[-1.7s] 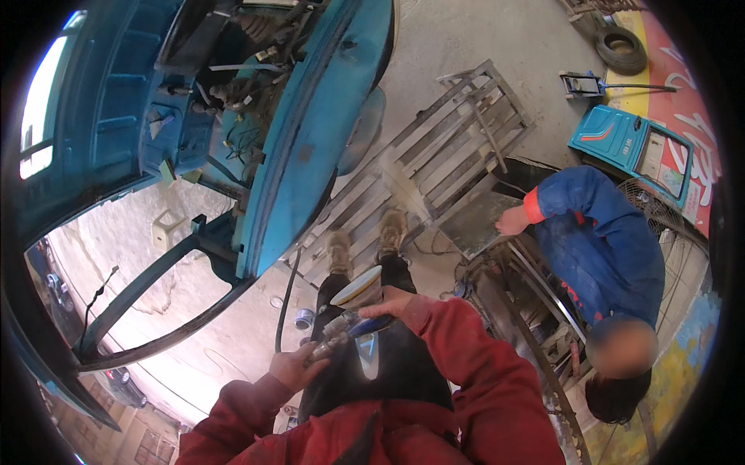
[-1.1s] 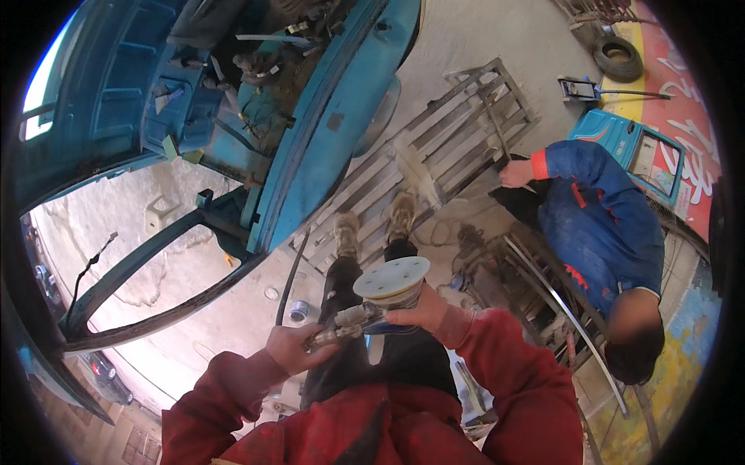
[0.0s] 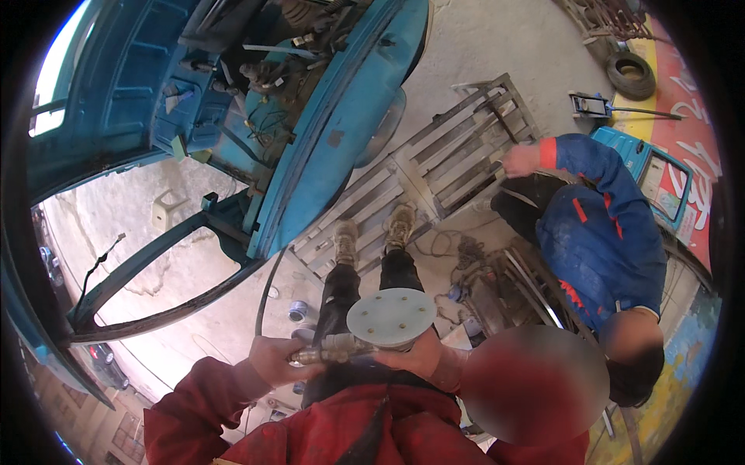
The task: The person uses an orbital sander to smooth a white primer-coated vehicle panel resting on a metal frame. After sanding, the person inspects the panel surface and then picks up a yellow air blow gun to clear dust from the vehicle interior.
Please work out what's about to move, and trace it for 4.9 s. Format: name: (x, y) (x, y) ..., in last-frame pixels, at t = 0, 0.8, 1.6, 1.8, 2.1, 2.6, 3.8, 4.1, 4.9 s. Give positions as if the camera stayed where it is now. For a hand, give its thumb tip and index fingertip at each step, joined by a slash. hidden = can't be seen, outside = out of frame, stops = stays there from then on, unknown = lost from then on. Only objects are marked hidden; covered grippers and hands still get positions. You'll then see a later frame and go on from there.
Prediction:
pneumatic orbital sander: (388, 325) (433, 332) (428, 348) (426, 360) (414, 329) (456, 243) (469, 170) (459, 162) (458, 164)
black air hose with metal coupler: (265, 296) (290, 294) (277, 318) (280, 318) (276, 304) (271, 313) (283, 347) (283, 379) (304, 365)
left hand: (320, 370)/(302, 359) (344, 386)/(349, 353) (332, 403)/(333, 372) (331, 406)/(331, 382) (325, 384)/(321, 366) (262, 353)/(264, 359) (272, 431)/(267, 441) (273, 435)/(269, 443) (297, 383)/(300, 389)
right hand: (376, 357)/(369, 326) (417, 370)/(408, 340) (412, 396)/(394, 371) (409, 395)/(392, 370) (400, 371)/(385, 342) (449, 247)/(453, 240) (477, 180)/(480, 161) (468, 185)/(469, 160) (508, 233)/(515, 219)

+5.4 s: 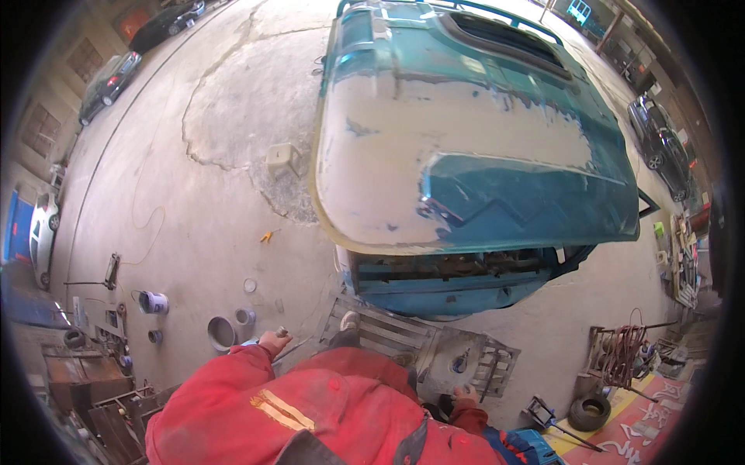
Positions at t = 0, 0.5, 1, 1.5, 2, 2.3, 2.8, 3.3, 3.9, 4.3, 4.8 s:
black air hose with metal coupler: (297, 346) (302, 321) (306, 348) (316, 363) (312, 350) (308, 325) (296, 315) (307, 306) (313, 291) stops
left hand: (291, 338)/(283, 343) (290, 339)/(281, 339) (306, 356)/(298, 358) (328, 388)/(320, 390) (325, 374)/(319, 376) (311, 350)/(306, 354) (293, 342)/(290, 346) (308, 335)/(305, 338) (305, 325)/(301, 326) (310, 322)/(307, 321) (311, 321)/(307, 320)
right hand: (457, 387)/(465, 382) (447, 391)/(458, 380) (454, 390)/(462, 382) (477, 367)/(483, 359) (482, 357)/(492, 346) (515, 308)/(536, 288) (501, 186)/(528, 155) (499, 190)/(523, 156) unknown

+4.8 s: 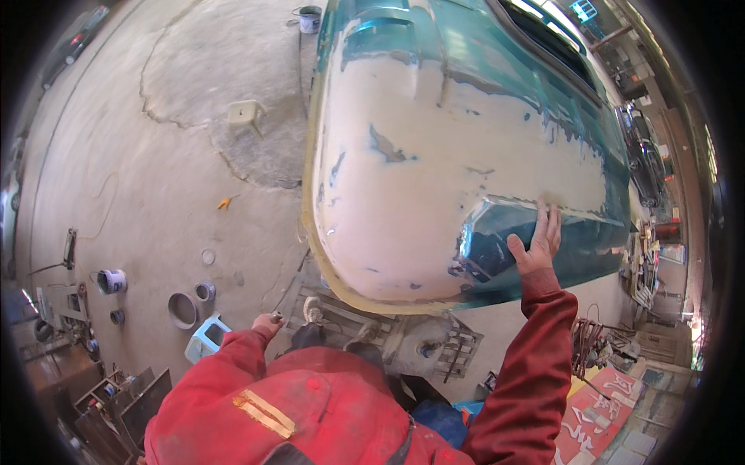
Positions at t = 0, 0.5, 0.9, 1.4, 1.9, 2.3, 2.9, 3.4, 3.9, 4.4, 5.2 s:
black air hose with metal coupler: (290, 287) (287, 278) (280, 287) (280, 285) (258, 259) (296, 223) (284, 210) (276, 175) (270, 311) (273, 361) (252, 361)
left hand: (284, 322)/(280, 319) (285, 322)/(280, 321) (287, 325)/(280, 325) (287, 328)/(281, 330) (256, 170)/(255, 181) (323, 59)/(316, 62) (329, 64)/(317, 61) (280, 50)/(268, 58) (274, 334)/(272, 335) (275, 387)/(273, 387) (266, 391)/(268, 392)
right hand: (506, 238)/(542, 200) (512, 237)/(545, 200) (517, 234)/(548, 198) (520, 234)/(550, 196) (517, 237)/(550, 200) (514, 244)/(547, 206) (509, 244)/(544, 207) (507, 243)/(543, 207) (517, 224)/(547, 194) unknown

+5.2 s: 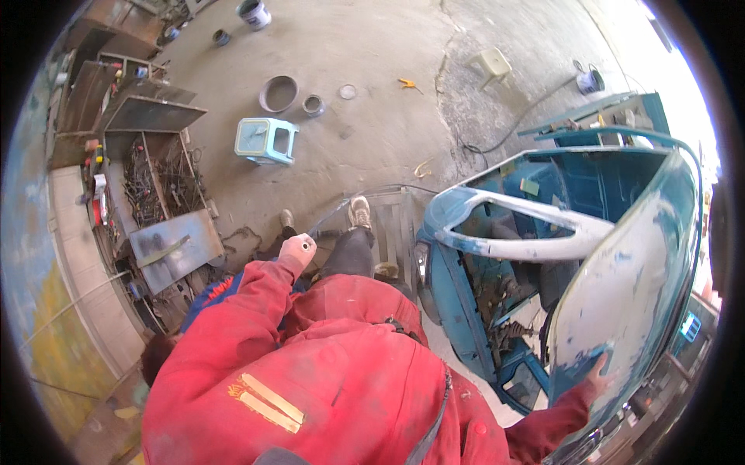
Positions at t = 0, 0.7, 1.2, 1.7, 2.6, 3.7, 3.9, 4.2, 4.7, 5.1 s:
black air hose with metal coupler: (338, 209) (328, 210) (323, 214) (337, 166) (352, 184) (384, 145) (398, 157) (380, 141) (410, 110) (399, 108)
left hand: (312, 241)/(310, 243) (315, 254)/(313, 254) (324, 265)/(323, 266) (329, 200)/(326, 199) (305, 205)/(303, 206) (340, 131)/(338, 130) (351, 102)/(350, 99) (384, 60)/(384, 58) (398, 58)/(396, 56) (373, 103)/(371, 100)
right hand: (606, 355)/(618, 367) (458, 236)/(477, 216) (467, 257)/(479, 247) (459, 251)/(474, 244) (497, 252)/(508, 268) (516, 277)/(517, 284) (512, 289)/(514, 297) (503, 251)/(509, 281) (502, 264)/(507, 275) (517, 332)/(509, 349)

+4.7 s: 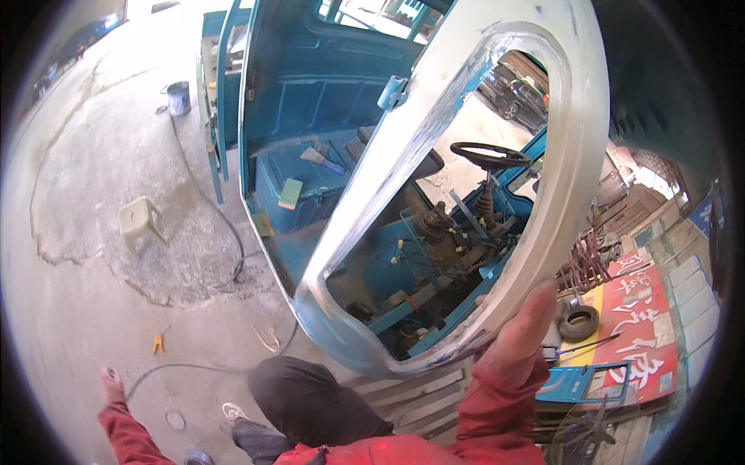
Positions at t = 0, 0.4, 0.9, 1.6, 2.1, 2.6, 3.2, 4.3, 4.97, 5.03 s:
black air hose with metal coupler: (186, 365) (185, 376) (188, 415) (192, 345) (109, 382) (124, 382) (102, 242) (51, 261) (45, 250) (46, 247)
yellow air blow gun: (158, 343) (158, 343) (158, 343) (158, 343) (158, 343) (170, 343) (80, 278) (34, 218) stops
left hand: (113, 371)/(111, 372) (182, 411)/(180, 412) outside (133, 405)/(132, 408) (126, 377)/(122, 372) (139, 374)/(136, 368) (88, 321)/(82, 318) (51, 264)/(52, 253) (45, 258)/(47, 242) (45, 257)/(48, 239)
right hand: (547, 281)/(531, 257) (570, 215)/(575, 222) (471, 233)/(490, 231) (247, 186)/(273, 169) (160, 319)/(163, 308) (171, 342)/(181, 343) (81, 267)/(79, 276) (43, 200)/(41, 204) (43, 195)/(42, 200) (47, 193)/(46, 197)

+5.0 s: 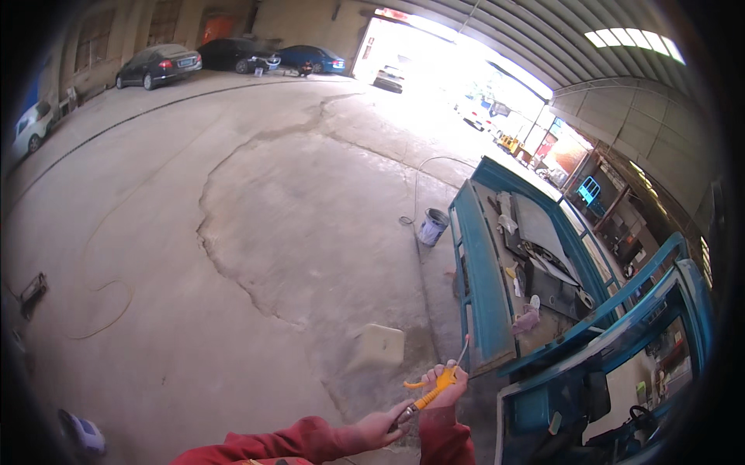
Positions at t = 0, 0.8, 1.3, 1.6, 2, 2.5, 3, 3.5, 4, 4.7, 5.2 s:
black air hose with metal coupler: (406, 414) outside (472, 441) (450, 433) outside outside outside outside outside outside outside
yellow air blow gun: (440, 384) (575, 425) (563, 405) (536, 394) (521, 428) outside hidden outside outside outside outside
left hand: (406, 430)/(410, 405) (510, 452)/(504, 450) (475, 449)/(469, 448) (458, 444)/(453, 438) (453, 456)/(451, 449) outside outside outside outside (408, 370)/(421, 382) (403, 377)/(413, 387)
right hand: (461, 366)/(453, 366) (582, 409)/(574, 408) (568, 402)/(556, 397) (547, 393)/(534, 388) (529, 420)/(523, 409) (553, 459)/(545, 455) outside outside outside/(495, 448) outside outside

